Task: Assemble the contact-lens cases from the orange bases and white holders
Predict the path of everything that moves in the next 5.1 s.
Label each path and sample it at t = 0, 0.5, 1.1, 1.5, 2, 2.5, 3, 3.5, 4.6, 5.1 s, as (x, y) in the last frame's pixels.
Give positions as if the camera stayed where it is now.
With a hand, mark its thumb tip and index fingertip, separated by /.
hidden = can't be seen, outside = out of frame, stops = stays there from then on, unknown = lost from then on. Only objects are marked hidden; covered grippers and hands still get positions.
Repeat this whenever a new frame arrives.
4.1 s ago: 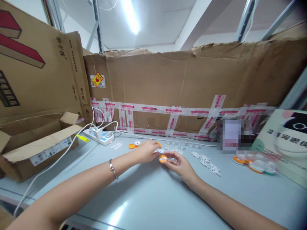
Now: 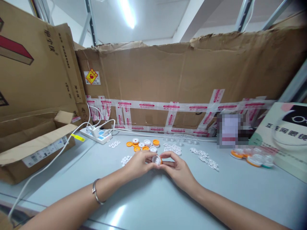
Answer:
white round cap: (158, 160) (158, 158) (158, 161) (160, 160) (159, 157) (158, 158) (157, 158) (150, 155) (155, 157) (155, 158)
left hand: (161, 167)/(161, 166) (159, 163)/(162, 156) (161, 167)/(160, 159) (156, 155)/(158, 162) (159, 163)/(160, 158) (158, 164)/(158, 158) (159, 162)/(160, 153) (151, 157)/(151, 152) (157, 163)/(156, 154) (157, 164)/(157, 156)
right hand: (159, 165)/(161, 158) (162, 160)/(161, 157) stops

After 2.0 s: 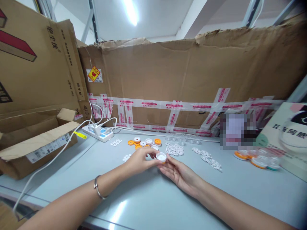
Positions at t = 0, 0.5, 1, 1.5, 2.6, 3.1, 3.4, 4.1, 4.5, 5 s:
white round cap: (161, 157) (160, 158) (160, 157) (153, 154) (158, 156) (158, 157) (160, 158) (161, 160) (161, 160) (162, 158)
left hand: (162, 162)/(163, 157) (161, 163)/(161, 157) (161, 161)/(162, 152) (153, 156)/(154, 151) (160, 162)/(159, 153) (160, 163)/(159, 155) (157, 162)/(160, 159) (159, 163)/(163, 161) (159, 163)/(163, 163) (161, 162)/(163, 159)

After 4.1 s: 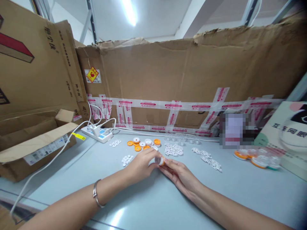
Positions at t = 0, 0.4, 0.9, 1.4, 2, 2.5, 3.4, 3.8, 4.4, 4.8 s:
white round cap: (159, 161) (159, 161) (161, 159) (160, 160) (159, 161) (160, 161) (159, 159) (159, 161) (159, 160) (146, 164)
left hand: (157, 164)/(162, 162) (158, 164)/(161, 165) (160, 163)/(161, 160) (160, 165)/(160, 158) (159, 166)/(160, 164) (162, 165)/(160, 160) (159, 158)/(157, 158) (159, 165)/(164, 155) (158, 164)/(162, 158) (145, 168)/(148, 167)

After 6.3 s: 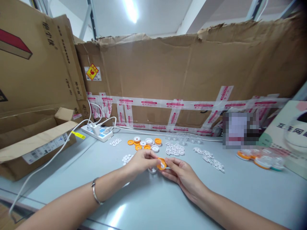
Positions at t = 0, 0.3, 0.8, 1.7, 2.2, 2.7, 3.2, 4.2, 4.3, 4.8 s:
orange round base: (162, 164) (160, 159) (161, 160) (161, 159) (161, 158) (161, 160) (162, 160) (166, 157) stops
white round cap: (153, 169) (153, 169) (153, 169) (153, 169) (153, 169) (153, 169) (153, 169) (153, 167) (151, 165) (157, 156)
left hand: (163, 161)/(160, 163) (160, 158)/(158, 158) (165, 158)/(160, 160) (163, 158)/(160, 160) (163, 156)/(160, 158) (163, 157)/(161, 160) (164, 158)/(161, 159) (157, 177)/(158, 165) (154, 171)/(158, 166) (159, 161)/(160, 152)
right hand: (163, 158)/(162, 161) (162, 164)/(165, 163) (165, 164)/(162, 165) (167, 162)/(165, 164) (165, 161)/(161, 161) (166, 162)/(164, 164) (163, 160)/(167, 157) (167, 155)/(167, 154) (167, 155)/(167, 155) (166, 157)/(165, 156)

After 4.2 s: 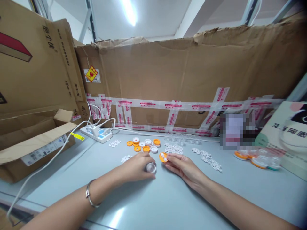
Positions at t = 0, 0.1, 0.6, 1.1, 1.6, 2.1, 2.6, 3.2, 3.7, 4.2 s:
orange round base: (164, 157) (163, 157) (162, 158) (162, 160) stops
white round cap: (151, 167) (149, 166) (155, 156) (158, 158) stops
left hand: (155, 177)/(157, 166) (153, 171)/(156, 167) (157, 161)/(158, 153) (160, 164)/(159, 154) (158, 163)/(162, 156) (158, 166)/(164, 159) (160, 167)/(161, 156) (160, 163)/(161, 153) (161, 163)/(161, 155) (160, 165)/(159, 161)
right hand: (165, 155)/(165, 155) (165, 156)/(165, 155) (163, 157)/(163, 156) (161, 162)/(161, 155) (162, 162)/(161, 156) (163, 162)/(161, 159) (164, 160)/(161, 158) (165, 158)/(161, 156) (164, 159)/(161, 157) (163, 161)/(162, 161)

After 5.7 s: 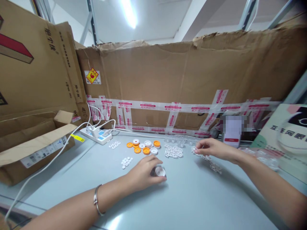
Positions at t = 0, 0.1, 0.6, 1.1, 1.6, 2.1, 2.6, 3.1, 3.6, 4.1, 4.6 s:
white lens holder stem: (194, 151) (187, 143) (162, 163) (161, 157) (160, 157) (160, 161) (161, 163) (163, 164) (162, 160) (159, 156) (159, 158)
small white lens basket: hidden hidden hidden (170, 155) (171, 154) (164, 160) (164, 162) (165, 164) (164, 159) (160, 156) (161, 158)
left hand: (166, 179)/(165, 165) (166, 175)/(165, 160) (164, 164)/(163, 164) (159, 160)/(158, 161) (158, 160)/(158, 161) (160, 163)/(161, 164) (161, 165)/(162, 165) (162, 163)/(164, 164) (163, 162)/(161, 161) (157, 158)/(156, 155) (156, 159)/(156, 157)
right hand: (193, 152)/(197, 153) (185, 148)/(187, 148) (164, 163)/(167, 167) (172, 156)/(170, 157) (171, 153)/(175, 153) (164, 163)/(162, 159) (163, 166)/(163, 162) (163, 165)/(166, 163) (161, 161)/(161, 161) (168, 157)/(165, 154) (171, 151)/(171, 151)

